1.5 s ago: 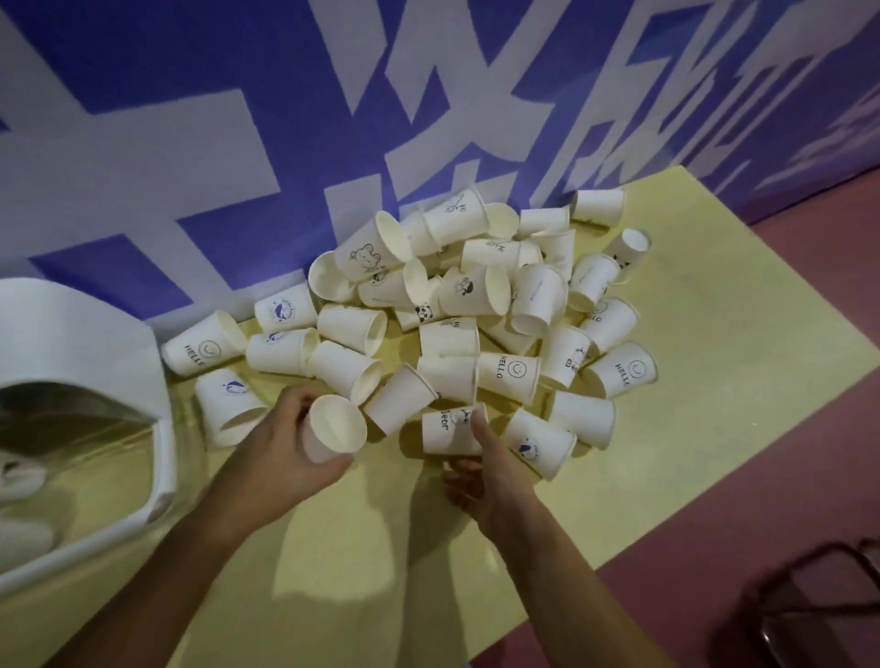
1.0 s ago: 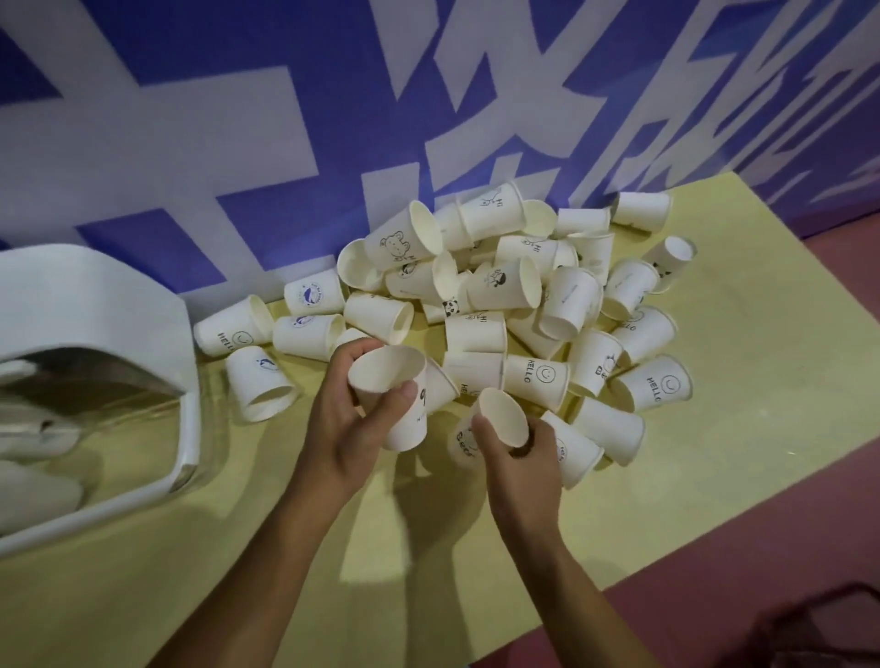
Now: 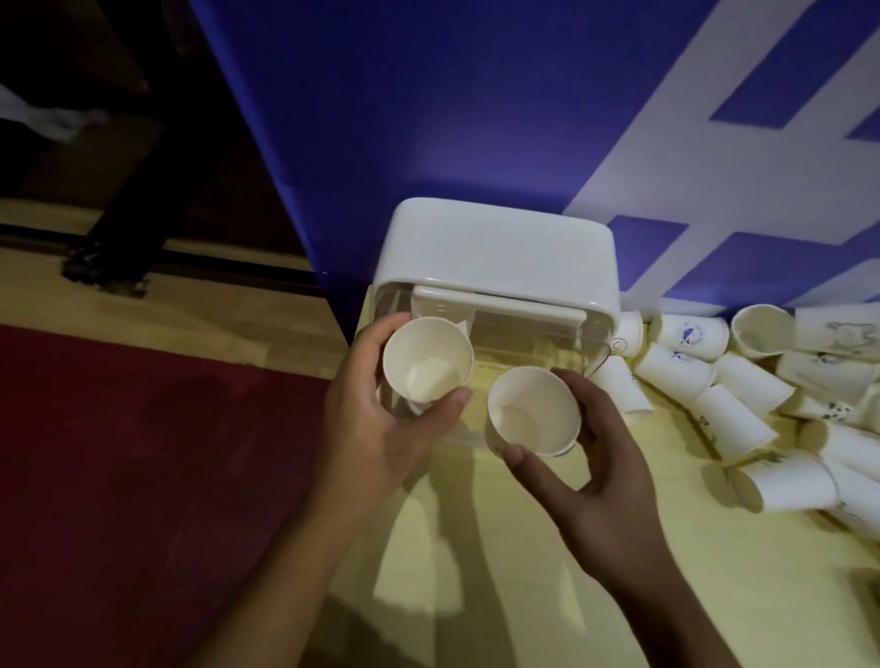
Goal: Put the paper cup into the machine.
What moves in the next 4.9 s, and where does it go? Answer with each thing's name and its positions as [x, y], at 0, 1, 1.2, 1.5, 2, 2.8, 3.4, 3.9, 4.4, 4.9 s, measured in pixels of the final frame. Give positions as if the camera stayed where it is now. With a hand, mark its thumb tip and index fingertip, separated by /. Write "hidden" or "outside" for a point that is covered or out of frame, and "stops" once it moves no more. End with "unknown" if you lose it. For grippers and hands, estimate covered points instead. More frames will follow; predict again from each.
white paper cup with dark print: [428, 364] [430, 376] [418, 383] hidden hidden hidden hidden hidden hidden hidden
white paper cup with Bear lettering: [532, 412] [514, 375] [471, 351] [437, 356] [433, 379] [425, 375] stops
white paper cup with percent sign: [787, 483] [787, 483] [787, 483] [787, 483] [787, 483] [792, 484] [770, 480] [770, 496] [760, 496] [543, 447]
white paper cup with small text: outside outside outside outside outside outside outside outside outside [746, 462]
left hand: [465, 398]/[416, 319] [460, 391]/[416, 337] [398, 352]/[403, 322] [398, 347]/[420, 321] [405, 370]/[421, 339] [855, 511]/[842, 440] [858, 529]/[835, 453] outside/[810, 446] [840, 501]/[793, 449] [612, 484]/[528, 388]
right hand: [508, 452]/[545, 382] [492, 411]/[530, 349] [444, 386]/[488, 328] [410, 391]/[451, 332] [409, 404]/[449, 352] [798, 557]/[795, 534] outside outside outside [734, 490]/[721, 407]

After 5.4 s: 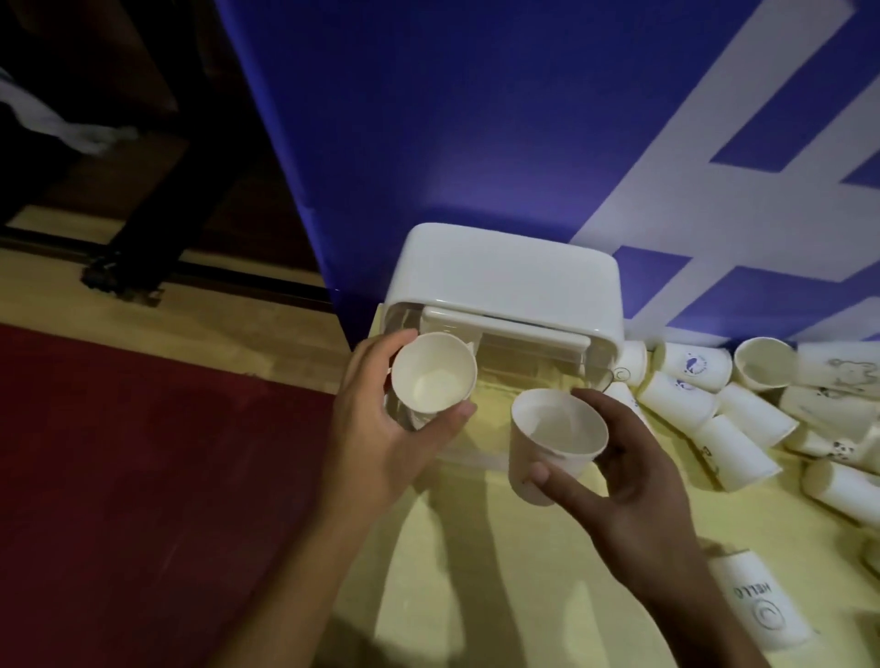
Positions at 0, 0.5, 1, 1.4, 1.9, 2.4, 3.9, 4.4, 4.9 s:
white paper cup with small text: [554, 441] [540, 432] [485, 368] [439, 375] [439, 394] [444, 394] [444, 394] hidden hidden
white paper cup with small print: [734, 452] [734, 452] [734, 452] [734, 452] [734, 452] [734, 452] [647, 469] [456, 415] [439, 372]
white HELLO smiley paper cup: [760, 599] [760, 599] [760, 599] [760, 599] [760, 599] [760, 599] [795, 556] [634, 495] [561, 474]
left hand: [467, 410]/[421, 337] [463, 415]/[425, 353] [410, 384]/[405, 346] [401, 371]/[424, 350] [407, 391]/[416, 360] [587, 473]/[580, 431] [710, 493]/[635, 423] [504, 449]/[445, 369] [472, 397]/[424, 335]
right hand: [532, 479]/[563, 405] [518, 463]/[550, 396] [452, 406]/[505, 345] [410, 410]/[453, 350] [414, 420]/[460, 366] [587, 481]/[606, 452] [778, 599]/[845, 556] [626, 538]/[661, 463] [548, 504]/[577, 427]

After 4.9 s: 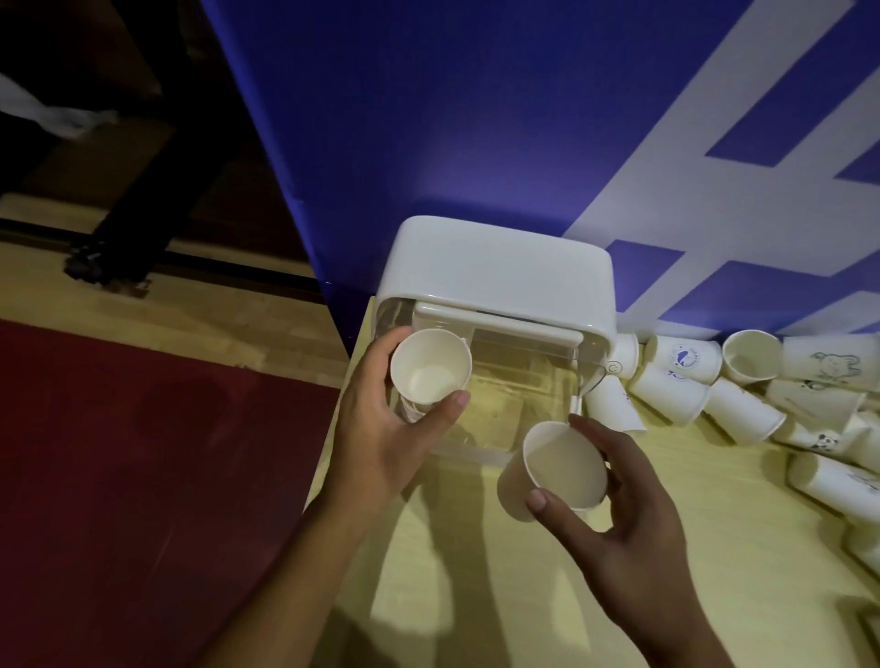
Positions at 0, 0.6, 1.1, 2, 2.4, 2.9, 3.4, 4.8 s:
white HELLO smiley paper cup: [553, 471] [522, 399] [441, 369] [429, 380] stops
white paper cup with blue logo: [613, 406] [613, 406] [613, 406] [613, 406] [613, 406] [615, 395] [618, 384] [579, 444]
white paper cup with dark cartoon: outside outside outside outside outside outside outside [766, 467]
left hand: [464, 394]/[416, 331] [459, 410]/[418, 349] [389, 361]/[403, 330] [395, 374]/[418, 348] [447, 413]/[427, 374] [628, 428]/[694, 416] [593, 423]/[650, 434] [609, 460]/[553, 400]
right hand: [540, 504]/[569, 424] [496, 430]/[545, 361] [396, 408]/[456, 337] [395, 404]/[442, 347] [455, 468]/[514, 399] [755, 583]/[784, 546] outside [767, 484]/[796, 446]

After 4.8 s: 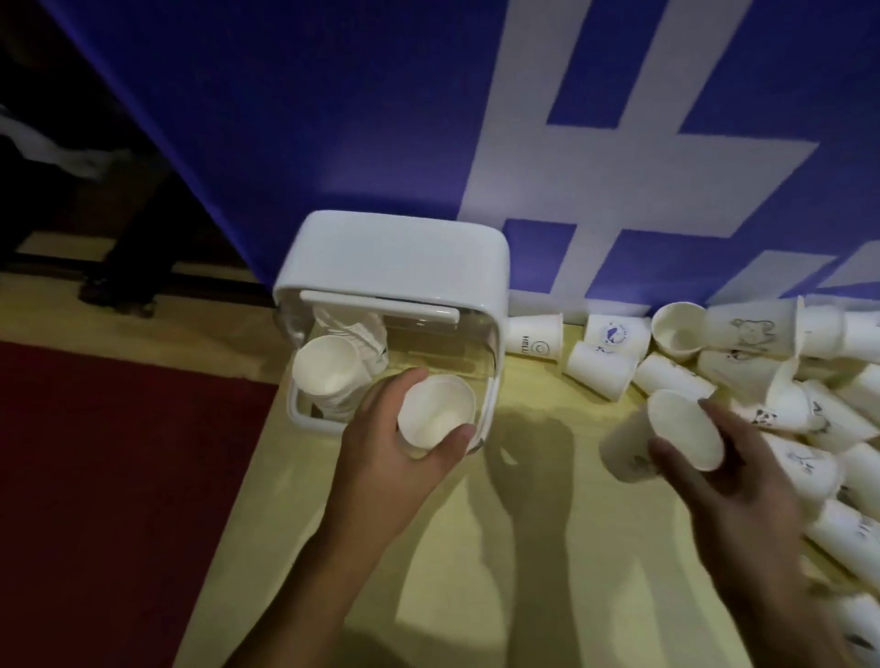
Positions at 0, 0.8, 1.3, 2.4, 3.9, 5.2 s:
white paper cup with dark cartoon: [663, 435] [547, 437] [443, 381] [431, 403] [431, 403] hidden
white paper cup with blue logo: [601, 370] [601, 370] [601, 370] [601, 370] [608, 423] [435, 392]
white paper cup with bear drawing: [753, 328] [753, 328] [753, 328] [753, 328] [772, 334] [525, 445]
left hand: [467, 428]/[430, 375] [464, 415]/[431, 357] [405, 359]/[426, 351] [516, 421]/[519, 387] [648, 455]/[595, 397] [462, 409]/[431, 362]
right hand: [651, 450]/[687, 411] [530, 458]/[576, 406] [410, 406]/[452, 351] [532, 458]/[559, 427] [764, 349]/[806, 304] [504, 475]/[542, 404]

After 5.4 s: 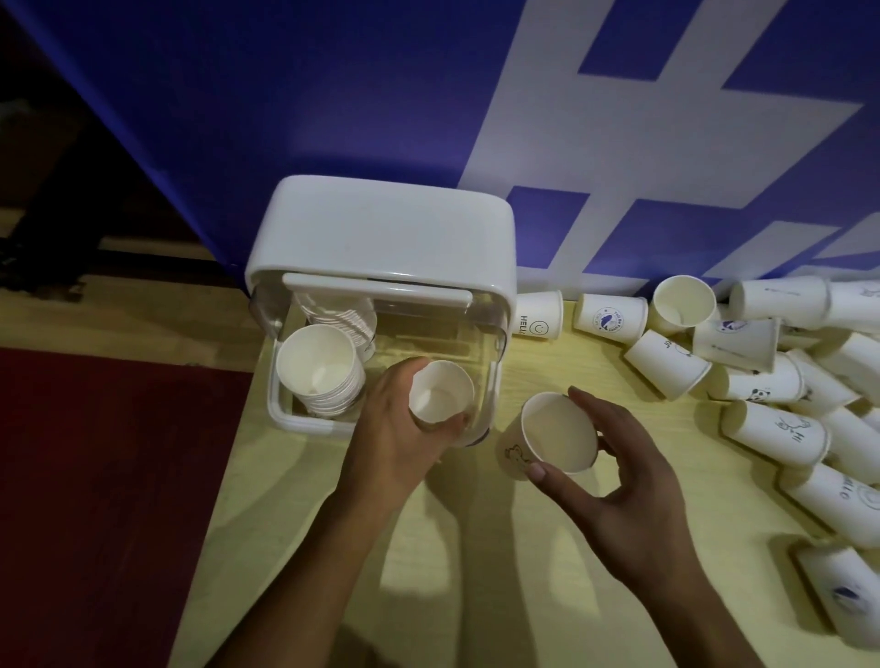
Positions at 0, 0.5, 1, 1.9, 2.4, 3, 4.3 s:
white paper cup with bear drawing: [549, 437] [485, 382] [441, 392] [435, 395] [435, 395] [435, 395] hidden
white paper cup with black drawing: [667, 364] [667, 364] [667, 364] [667, 364] [676, 379] [659, 427] [441, 388]
white paper cup with Hi cartoon: [775, 432] [775, 432] [775, 432] [775, 432] [775, 432] [773, 432] [562, 453]
left hand: [464, 416]/[429, 360] [404, 375]/[415, 340] [406, 379]/[425, 354] [691, 417]/[698, 350] [663, 403]/[685, 360] [687, 426]/[633, 382] [471, 423]/[422, 346]
right hand: [535, 473]/[565, 392] [458, 423]/[507, 345] [413, 425]/[445, 358] [674, 483]/[682, 454] [872, 531]/outside [777, 464]/[799, 411] [551, 485]/[581, 403]

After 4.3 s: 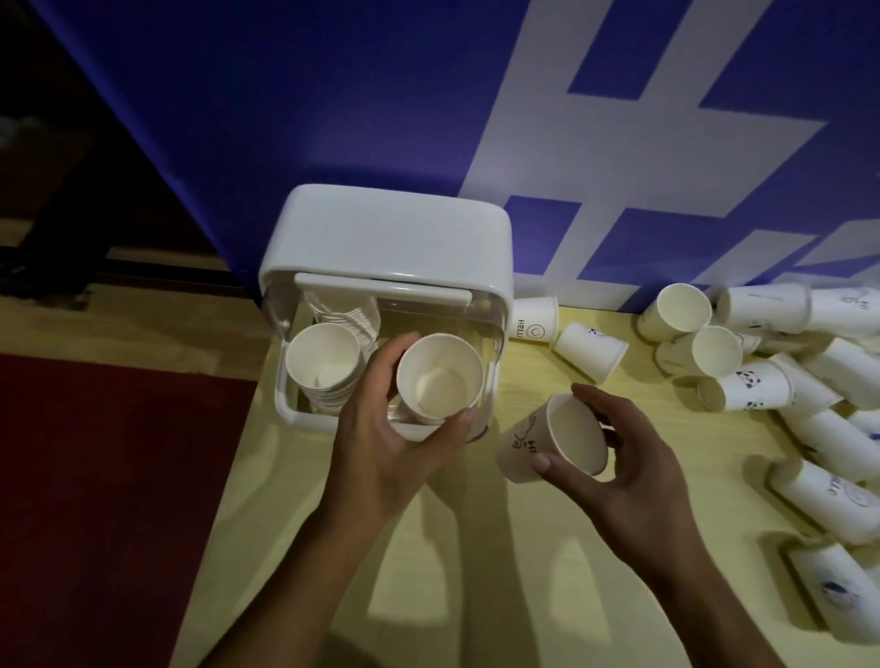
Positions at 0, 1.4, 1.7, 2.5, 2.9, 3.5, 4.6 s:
white paper cup with Hi cartoon: [553, 439] [439, 382] [437, 388] [445, 388] [445, 388] [445, 388] hidden
white paper cup with blue logo: [590, 351] [590, 351] [590, 351] [602, 358] [635, 350] [590, 375] [444, 366]
white paper cup with small logo: [700, 353] [700, 353] [700, 353] [700, 353] [700, 353] [704, 363] [573, 415]
left hand: [467, 411]/[421, 340] [404, 363]/[419, 345] [406, 377]/[423, 346] [596, 391]/[625, 338] [670, 378]/[640, 329] [641, 390]/[585, 343] [467, 385]/[426, 331]
right hand: [542, 468]/[570, 394] [403, 418]/[438, 350] [405, 420]/[435, 354] [755, 485]/[773, 455] [746, 397]/[781, 365] [696, 372]/[732, 340] [556, 438]/[583, 376]

